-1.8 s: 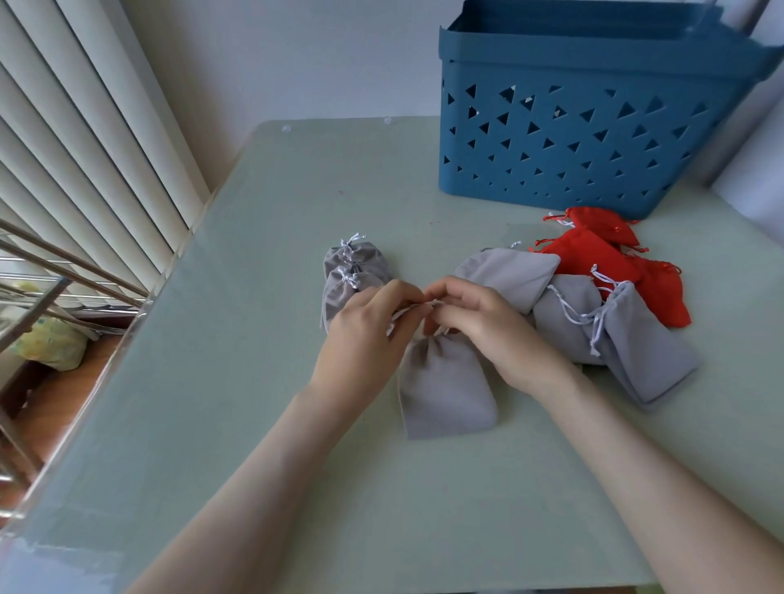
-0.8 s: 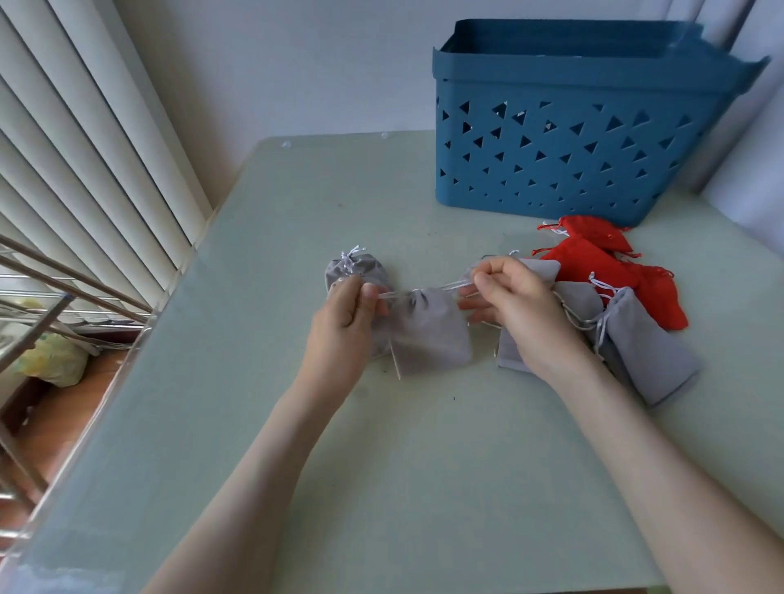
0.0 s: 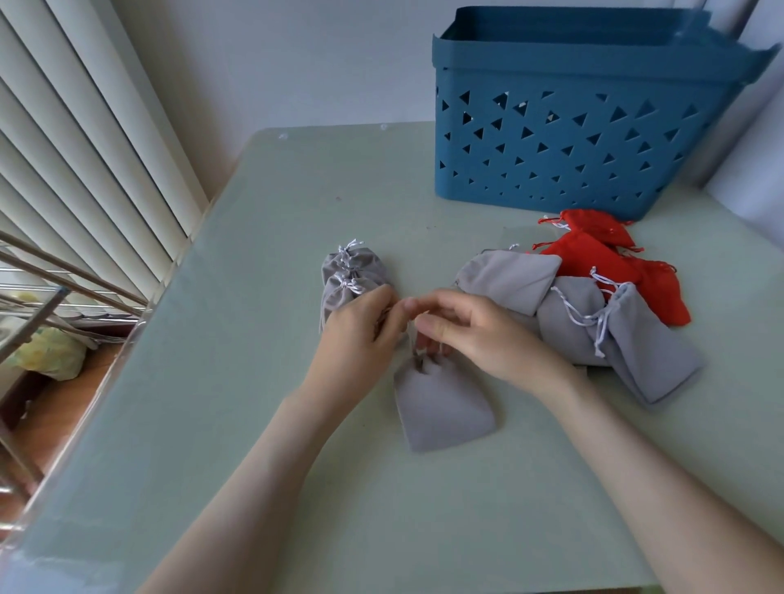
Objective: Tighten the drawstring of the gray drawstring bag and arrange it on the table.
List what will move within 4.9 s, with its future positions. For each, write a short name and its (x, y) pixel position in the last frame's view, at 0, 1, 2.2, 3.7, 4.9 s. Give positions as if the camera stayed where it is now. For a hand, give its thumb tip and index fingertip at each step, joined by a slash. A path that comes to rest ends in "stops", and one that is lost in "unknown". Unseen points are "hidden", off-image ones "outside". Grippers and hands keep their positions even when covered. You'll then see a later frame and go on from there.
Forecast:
gray drawstring bag: (441, 402) (434, 382) (437, 357) (434, 379) (434, 383)
left hand: (410, 295)/(388, 325) (427, 315)/(424, 327) (419, 298)/(424, 314) (423, 307)/(420, 316) (417, 309)/(422, 324)
right hand: (411, 321)/(401, 316) (419, 299)/(425, 307) (423, 294)/(408, 283) (419, 306)/(414, 317) (419, 306)/(428, 300)

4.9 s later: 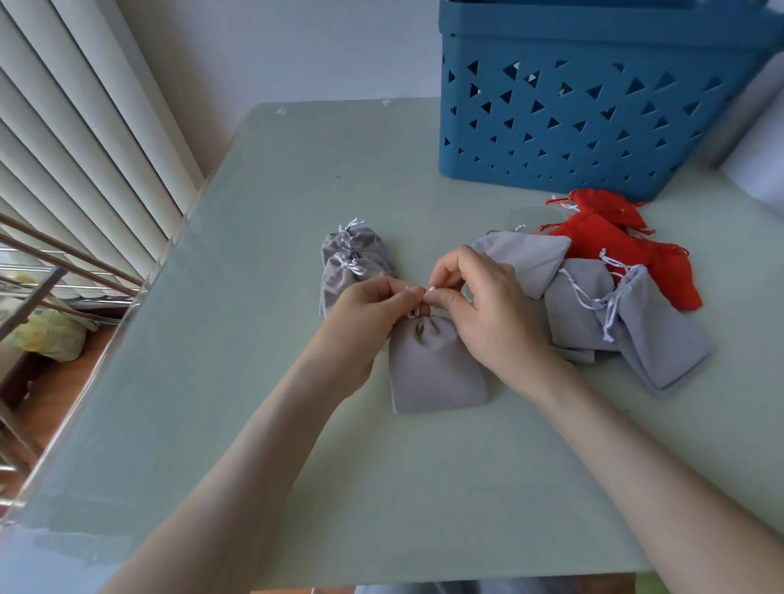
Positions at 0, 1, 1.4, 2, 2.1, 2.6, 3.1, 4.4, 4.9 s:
gray drawstring bag: (437, 366) (447, 358) (424, 366) (441, 363) (444, 362) (447, 352) (447, 354) (423, 332) (382, 326)
left hand: (420, 291)/(425, 306) (424, 298)/(416, 303) (416, 309)/(409, 314) (413, 310)/(408, 313) (409, 308)/(407, 310) (403, 291)/(398, 296) (409, 284)/(406, 292) (384, 247)/(401, 274) (330, 226)/(356, 211)
right hand: (422, 287)/(432, 281) (426, 297)/(432, 305) (418, 313)/(421, 320) (420, 302)/(424, 311) (423, 295)/(423, 307) (424, 293)/(405, 291) (426, 286)/(419, 291) (429, 301)/(417, 263) (412, 319)/(410, 285)

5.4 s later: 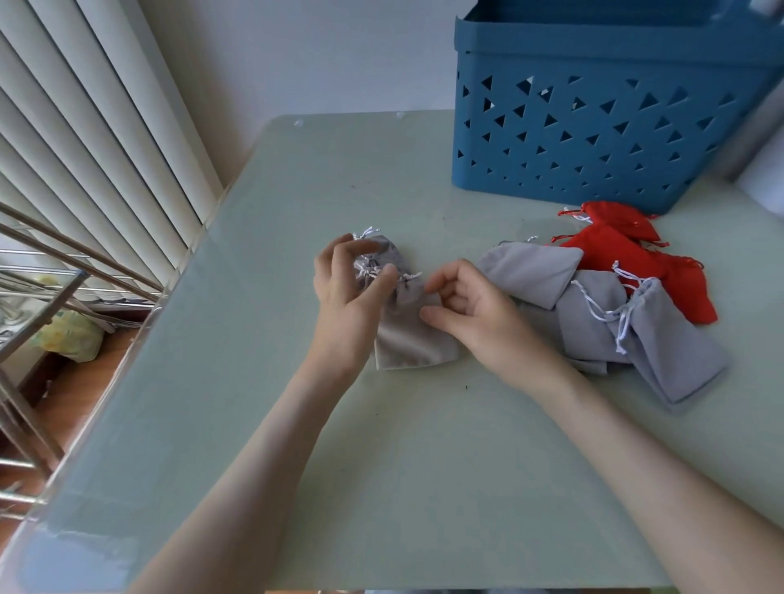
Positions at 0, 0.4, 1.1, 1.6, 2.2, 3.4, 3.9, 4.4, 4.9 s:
gray drawstring bag: (413, 329) (425, 318) (417, 327) (405, 326) (415, 366) stops
gray drawstring bag: (533, 271) (533, 271) (533, 271) (510, 258) (457, 285) (463, 315) (467, 289) (464, 332) (463, 342)
left hand: (394, 265)/(386, 246) (421, 270)/(415, 295) (399, 293)/(381, 282) (374, 294)/(366, 260) (396, 262)/(413, 306) (363, 258)/(355, 290) (361, 245)/(382, 270) (411, 280)/(431, 281) (435, 299)/(454, 305)
right hand: (418, 311)/(426, 290) (441, 300)/(424, 261) (445, 287)/(449, 268) (523, 269)/(512, 268) (470, 274)/(469, 217) (537, 240)/(531, 256) (540, 225)/(525, 236) (475, 259)/(466, 271) (436, 294)/(430, 275)

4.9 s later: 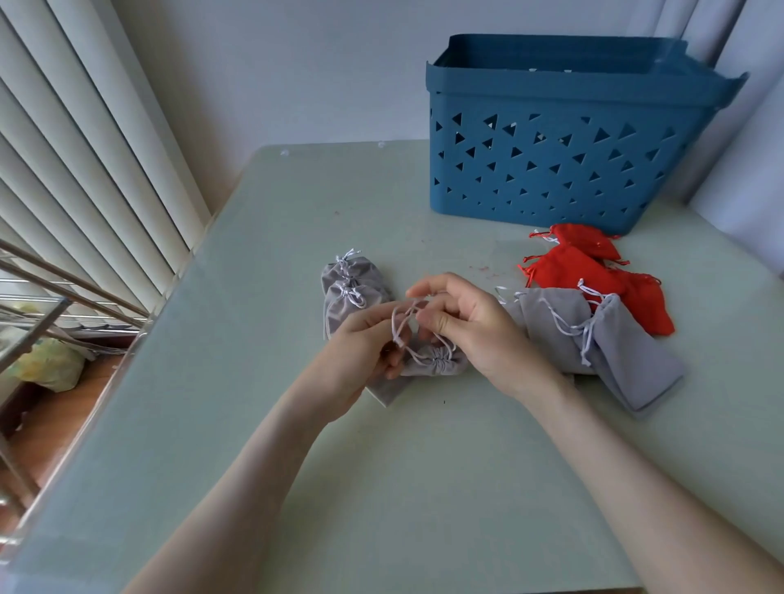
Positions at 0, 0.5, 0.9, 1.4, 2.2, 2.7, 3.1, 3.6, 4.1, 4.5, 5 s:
gray drawstring bag: (432, 358) (427, 361) (424, 363) (448, 392) (470, 412) (449, 409) (438, 416) (468, 372) (454, 393) (446, 412) (440, 331)
left hand: (411, 319)/(430, 323) (400, 293)/(397, 349) (377, 285)/(411, 311) (355, 289)/(392, 291) (405, 316)/(421, 341) (403, 313)/(408, 338) (380, 291)/(401, 300) (395, 301)/(408, 297) (403, 311)/(392, 311) (406, 312)/(399, 315) (336, 282)/(355, 295)
right hand: (412, 314)/(406, 296) (405, 318)/(403, 303) (403, 333)/(401, 294) (408, 335)/(391, 324) (408, 316)/(404, 316) (410, 314)/(425, 297) (404, 352)/(411, 354) (446, 281)/(458, 316) (436, 291)/(415, 313) (415, 318)/(415, 318) (504, 263)/(496, 274)

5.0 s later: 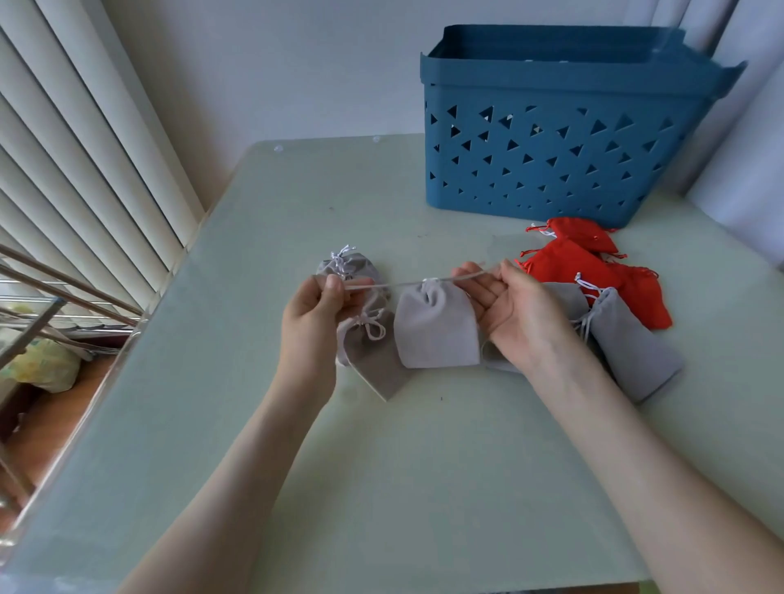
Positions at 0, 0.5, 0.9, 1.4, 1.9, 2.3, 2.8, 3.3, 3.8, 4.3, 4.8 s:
gray drawstring bag: (436, 326) (442, 369) (426, 400) (435, 363) (436, 364) (442, 369) (436, 381) (425, 366) (413, 373) (415, 372) (422, 372)
left hand: (331, 278)/(351, 290) (401, 288)/(386, 316) (397, 290)/(399, 305) (406, 304)/(418, 314) (417, 311)/(419, 301) (424, 315)/(423, 342) (435, 317)/(432, 338) (408, 305)/(424, 318) (399, 310)/(409, 333) (404, 304)/(406, 308) (411, 311)/(414, 317)
right hand: (501, 257)/(493, 268) (428, 321)/(420, 310) (401, 314)/(392, 320) (415, 298)/(419, 298) (418, 286)/(409, 280) (420, 290)/(415, 298) (432, 285)/(427, 287) (420, 305)/(403, 304) (431, 307)/(437, 331) (409, 312)/(397, 308) (412, 313)/(404, 288)

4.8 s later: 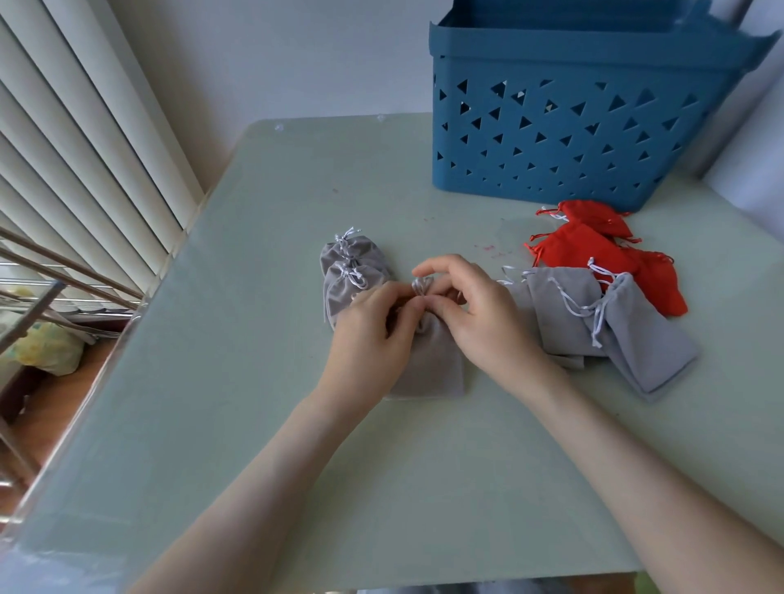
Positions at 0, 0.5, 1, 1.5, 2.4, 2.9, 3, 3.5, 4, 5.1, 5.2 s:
gray drawstring bag: (430, 359) (422, 371) (420, 357) (418, 366) (435, 353) (426, 359) (419, 357) (414, 358) (413, 353) (422, 355) (422, 355)
left hand: (419, 296)/(421, 302) (410, 291)/(402, 313) (402, 285)/(409, 299) (424, 295)/(426, 312) (413, 276)/(424, 293) (415, 294)/(415, 301) (413, 293)/(413, 304) (406, 305)/(407, 307) (396, 300)/(390, 301) (403, 292)/(404, 299) (403, 294)/(403, 302)
right hand: (420, 298)/(411, 272) (421, 305)/(402, 286) (426, 283)/(419, 286) (425, 278)/(417, 263) (425, 292)/(416, 297) (408, 308)/(408, 306) (411, 306)/(409, 307) (408, 304)/(418, 308) (424, 291)/(413, 290) (419, 300)/(410, 300) (418, 301)/(410, 301)

